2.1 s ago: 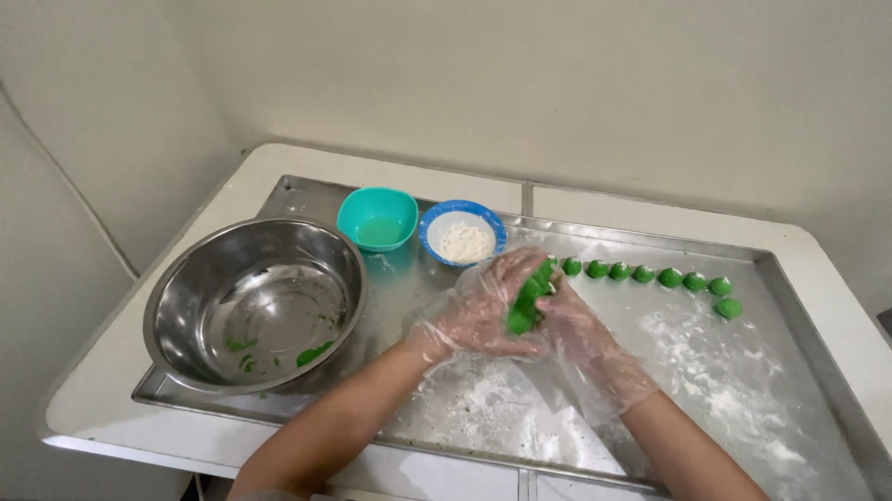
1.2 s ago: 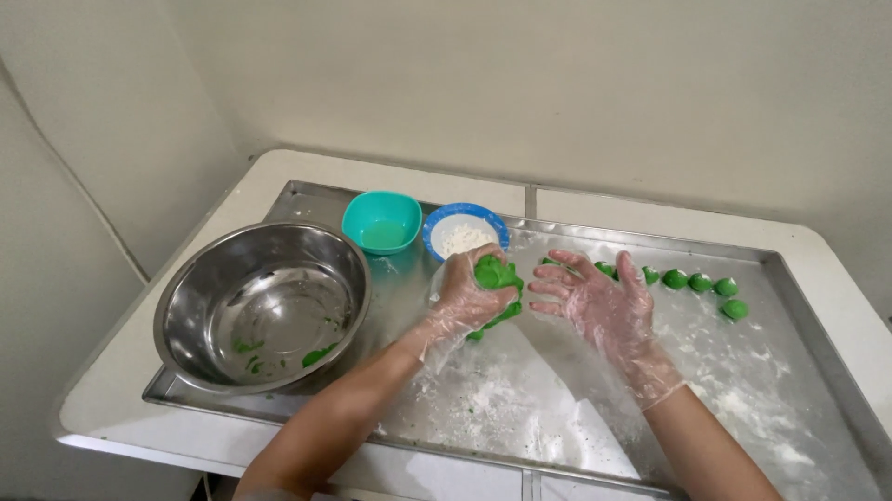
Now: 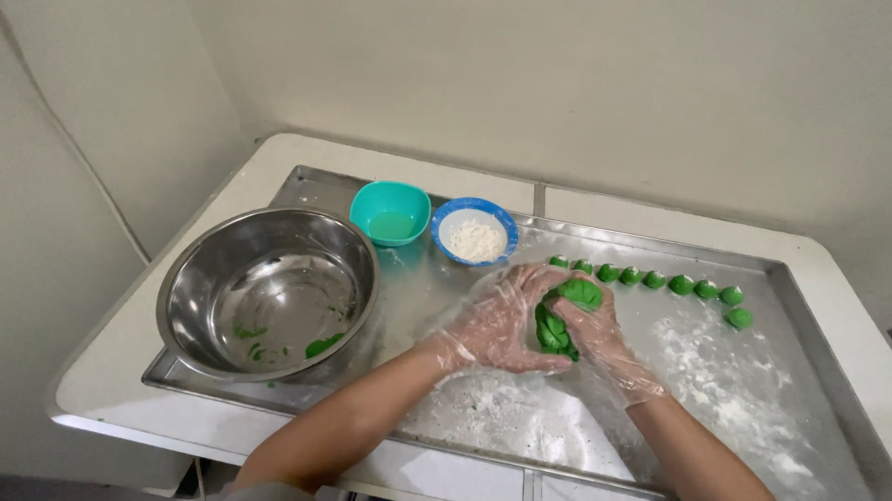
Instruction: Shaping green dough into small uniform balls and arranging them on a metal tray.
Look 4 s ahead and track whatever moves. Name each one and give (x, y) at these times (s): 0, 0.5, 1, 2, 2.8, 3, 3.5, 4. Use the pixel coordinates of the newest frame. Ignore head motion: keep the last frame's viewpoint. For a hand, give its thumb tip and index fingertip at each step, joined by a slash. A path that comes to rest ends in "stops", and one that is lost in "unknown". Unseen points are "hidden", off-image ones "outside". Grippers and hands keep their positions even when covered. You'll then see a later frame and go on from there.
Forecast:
large green dough lump: (564, 315) (540, 296) (520, 277) (568, 289) (564, 311) (547, 302) (536, 301) (511, 298)
left hand: (574, 367)/(571, 277) (554, 346)/(555, 254) (546, 302)/(524, 258) (536, 266)/(544, 282) (578, 370)/(581, 266) (560, 366)/(566, 255) (553, 332)/(554, 271) (530, 296)/(516, 291)
right hand: (545, 298)/(559, 291) (579, 284)/(554, 264) (582, 271)/(549, 263) (542, 296)/(577, 255) (573, 266)/(555, 260) (582, 273)/(561, 259) (600, 264)/(555, 264) (567, 280)/(547, 273)

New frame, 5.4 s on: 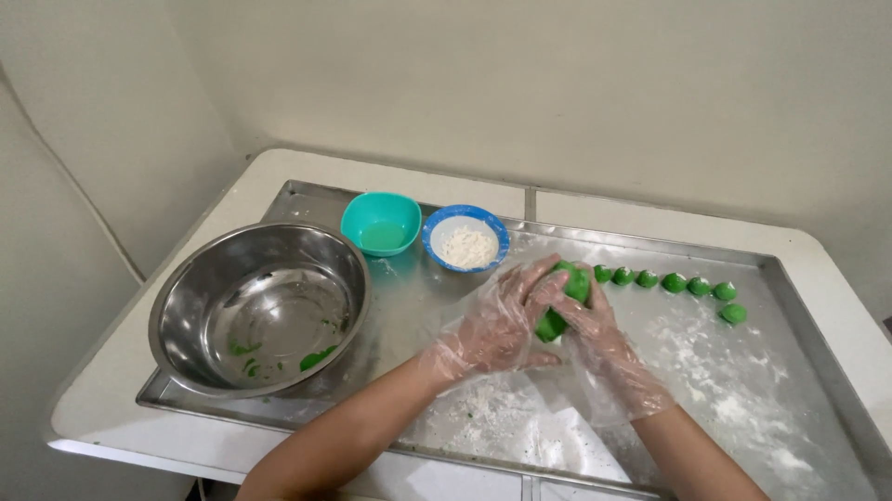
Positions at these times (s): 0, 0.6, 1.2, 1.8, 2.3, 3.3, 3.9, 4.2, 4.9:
large green dough lump: (562, 298) (515, 282) (495, 295) (507, 306) (526, 302) (547, 310) (545, 299) (541, 303) (532, 325)
left hand: (561, 363)/(568, 269) (535, 311)/(527, 246) (507, 282)/(502, 274) (534, 330)/(520, 293) (544, 325)/(527, 293) (546, 327)/(550, 318) (557, 318)/(547, 285) (531, 311)/(522, 304) (520, 313)/(519, 310)
right hand: (546, 292)/(559, 271) (570, 307)/(545, 267) (508, 356)/(526, 275) (515, 328)/(521, 321) (544, 307)/(546, 327) (582, 281)/(580, 296) (571, 301)/(556, 278) (573, 306)/(565, 295) (536, 332)/(548, 333)

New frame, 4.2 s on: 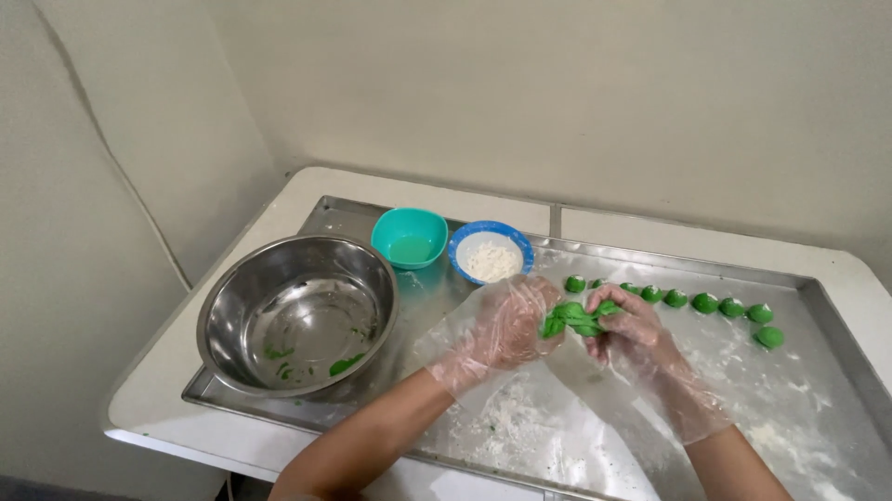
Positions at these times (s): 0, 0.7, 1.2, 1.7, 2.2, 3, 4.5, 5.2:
large green dough lump: (566, 319) (558, 341) (541, 333) (541, 324) (516, 285) (403, 238) (355, 340) (355, 340)
green dough portion: hidden hidden (571, 347) (573, 348) (566, 344) hidden (571, 315) (551, 316)
left hand: (556, 326)/(547, 318) (545, 328)/(544, 325) (547, 313)/(531, 320) (553, 326)/(540, 313) (528, 294)/(527, 285) (422, 251)/(401, 243) (503, 359)/(508, 335) (551, 338)/(550, 321)
right hand: (599, 322)/(591, 311) (561, 347)/(573, 349) (556, 342)/(563, 355) (557, 345)/(565, 359) (555, 355)/(545, 349) (555, 308)/(557, 349) (575, 327)/(567, 292) (537, 326)/(544, 299)

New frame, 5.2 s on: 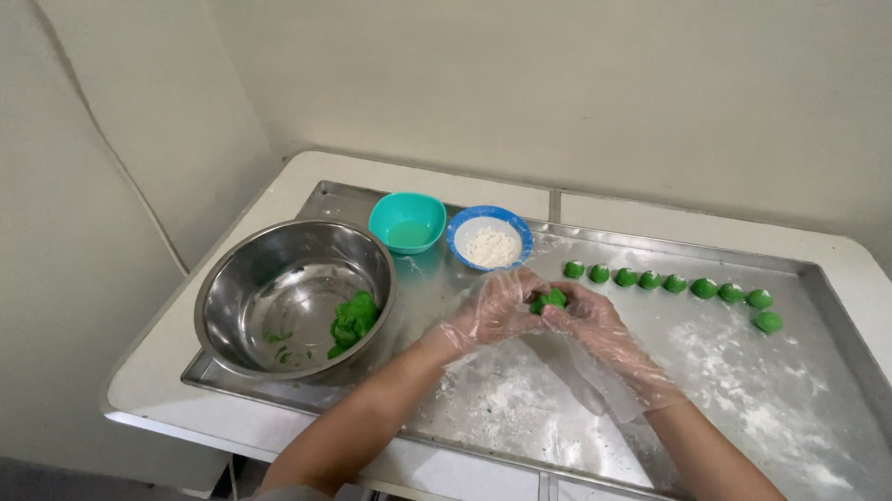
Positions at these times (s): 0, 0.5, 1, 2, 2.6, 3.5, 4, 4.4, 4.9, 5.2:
left hand: (549, 320)/(547, 303) (557, 315)/(548, 287) (544, 300)/(541, 287) (543, 294)/(538, 288) (533, 275)/(531, 309) (586, 332)/(539, 334) (569, 323)/(538, 336) (553, 280)/(542, 314) (564, 307)/(550, 277) (571, 300)/(568, 270)
right hand: (535, 309)/(542, 282) (558, 307)/(555, 292) (557, 296)/(550, 292) (552, 306)/(546, 294) (550, 310)/(544, 317) (572, 291)/(561, 304) (572, 284)/(564, 310) (565, 291)/(555, 299) (579, 278)/(574, 294) (573, 286)/(582, 290)

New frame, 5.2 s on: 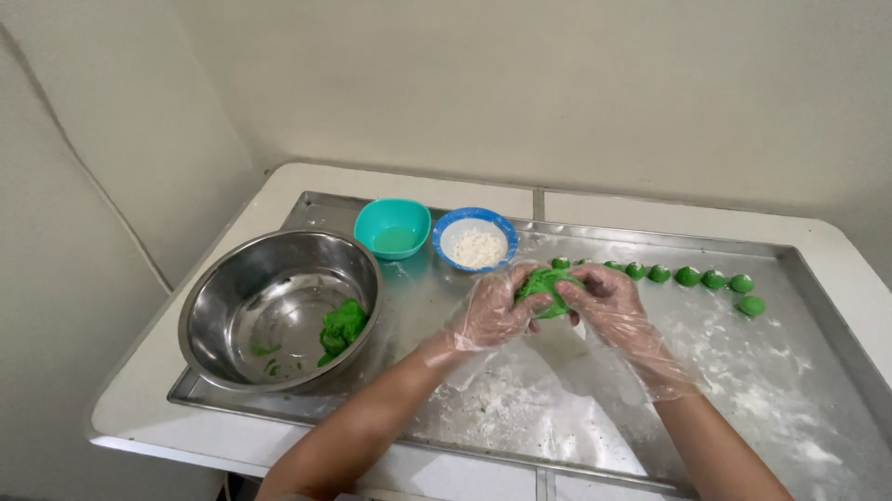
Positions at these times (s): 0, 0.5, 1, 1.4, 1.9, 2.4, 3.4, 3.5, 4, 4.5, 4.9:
green dough portion: (546, 291) (543, 293) (551, 302) (547, 306) (545, 320) (548, 320) (573, 305) (569, 312) (549, 297) (541, 319) (533, 312)
left hand: (553, 297)/(549, 267) (534, 275)/(527, 296) (535, 281)/(539, 287) (535, 286)/(538, 278) (545, 300)/(540, 318) (548, 291)/(558, 298) (530, 284)/(532, 284) (553, 312)/(542, 291) (557, 320)/(543, 286) (549, 331)/(541, 324) (538, 323)/(530, 324)
right hand: (556, 284)/(565, 287) (544, 294)/(544, 300) (571, 276)/(556, 294) (566, 275)/(560, 279) (509, 330)/(530, 282) (509, 317)/(522, 276) (538, 301)/(549, 313) (530, 314)/(550, 321) (549, 298)/(544, 268) (544, 324)/(525, 301) (543, 320)/(544, 329)

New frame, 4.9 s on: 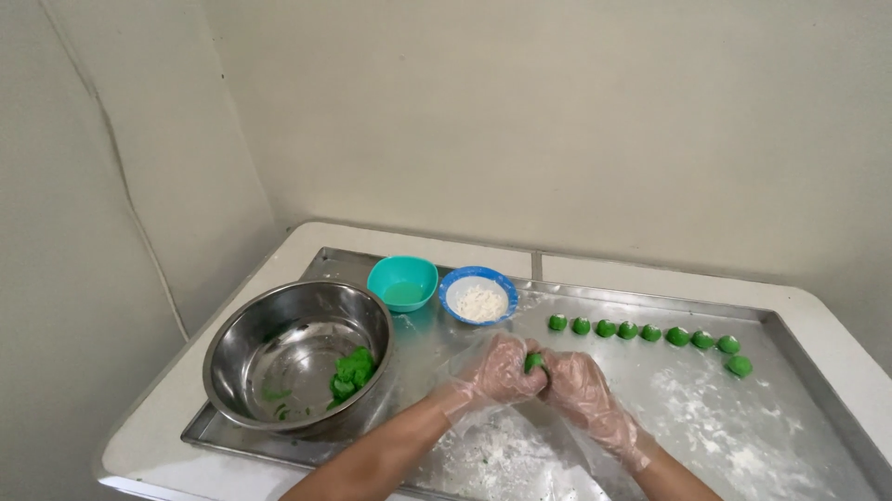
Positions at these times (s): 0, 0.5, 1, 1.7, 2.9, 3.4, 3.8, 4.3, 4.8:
green dough portion: (534, 363) (534, 359) (528, 354) (535, 359) (536, 348) (535, 342) (536, 335) (535, 336) (540, 350)
left hand: (539, 372)/(531, 374) (526, 350)/(537, 357) (519, 337)/(533, 341) (521, 347)/(519, 354) (520, 345)/(525, 344) (519, 332)/(527, 322) (521, 319)/(529, 308) (517, 318)/(525, 303) (537, 354)/(529, 339)
right hand: (543, 373)/(544, 382) (538, 363)/(531, 353) (537, 361)/(529, 359) (533, 362)/(531, 361) (534, 354)/(531, 341) (536, 352)/(538, 339) (543, 350)/(553, 341) (532, 354)/(547, 324) (534, 357)/(538, 332)

